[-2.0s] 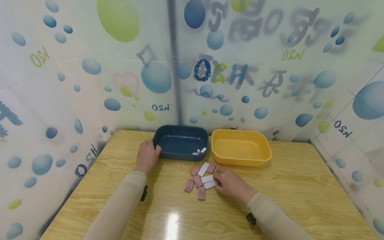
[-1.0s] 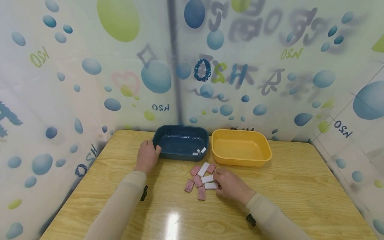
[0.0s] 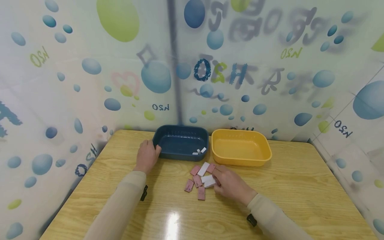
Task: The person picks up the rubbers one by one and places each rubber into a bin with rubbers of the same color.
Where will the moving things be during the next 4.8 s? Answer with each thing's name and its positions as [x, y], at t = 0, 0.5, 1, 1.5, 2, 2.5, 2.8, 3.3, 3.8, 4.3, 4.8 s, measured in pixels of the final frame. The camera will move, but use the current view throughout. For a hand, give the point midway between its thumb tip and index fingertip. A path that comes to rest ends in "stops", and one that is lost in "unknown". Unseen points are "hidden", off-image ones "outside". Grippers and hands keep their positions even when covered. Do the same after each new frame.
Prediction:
white rectangular rubber: [209, 183] [210, 179] [209, 170] [210, 160] [209, 153] [207, 151] [207, 150] [206, 149] [204, 147] [200, 147] [198, 146]
right hand: [211, 182] [210, 178] [210, 170] [211, 162] [211, 155] [210, 153] [210, 153] [208, 151] [206, 149] [202, 149] [200, 149]

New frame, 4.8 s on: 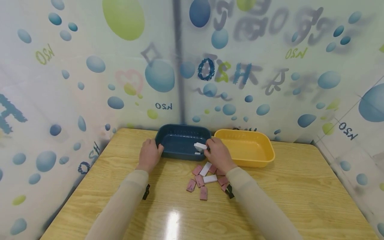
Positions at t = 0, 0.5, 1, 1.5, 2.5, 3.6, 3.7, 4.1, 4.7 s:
white rectangular rubber: [201, 146] [196, 148] [191, 150] stops
right hand: [203, 149] [203, 148] [205, 148] [207, 151] [208, 158] [209, 173] stops

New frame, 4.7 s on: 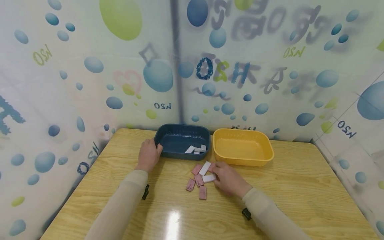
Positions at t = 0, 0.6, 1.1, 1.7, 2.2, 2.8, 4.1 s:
white rectangular rubber: [209, 178] [209, 178] [209, 178] [208, 169] [207, 162] [208, 156] [205, 151]
right hand: [208, 175] [209, 176] [210, 177] [209, 170] [208, 164] [210, 157] [207, 151]

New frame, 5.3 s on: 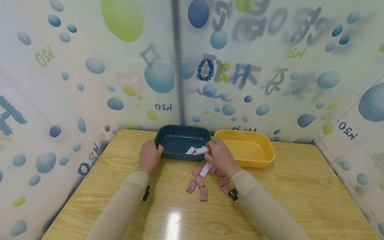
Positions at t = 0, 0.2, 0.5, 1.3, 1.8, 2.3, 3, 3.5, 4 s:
right hand: [205, 151] [203, 152] [203, 152] [201, 152] [201, 152] [203, 151] [206, 156] [203, 160] [202, 164]

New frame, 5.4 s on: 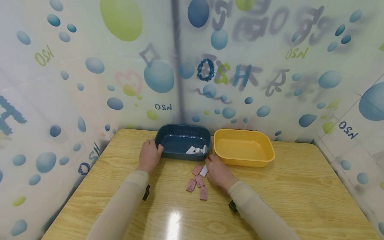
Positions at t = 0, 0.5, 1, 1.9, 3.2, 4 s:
right hand: [204, 165] [205, 166] [204, 165] [207, 167] [212, 171] [211, 169]

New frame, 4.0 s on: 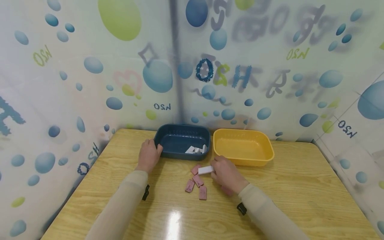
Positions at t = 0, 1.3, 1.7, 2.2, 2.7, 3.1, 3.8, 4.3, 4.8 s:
white rectangular rubber: [205, 170] [205, 159] [205, 157] [205, 153] [204, 153] [204, 152] [203, 151] [203, 150] [201, 149]
right hand: [210, 170] [209, 160] [208, 157] [208, 155] [208, 154] [208, 154] [205, 154] [204, 153] [202, 151]

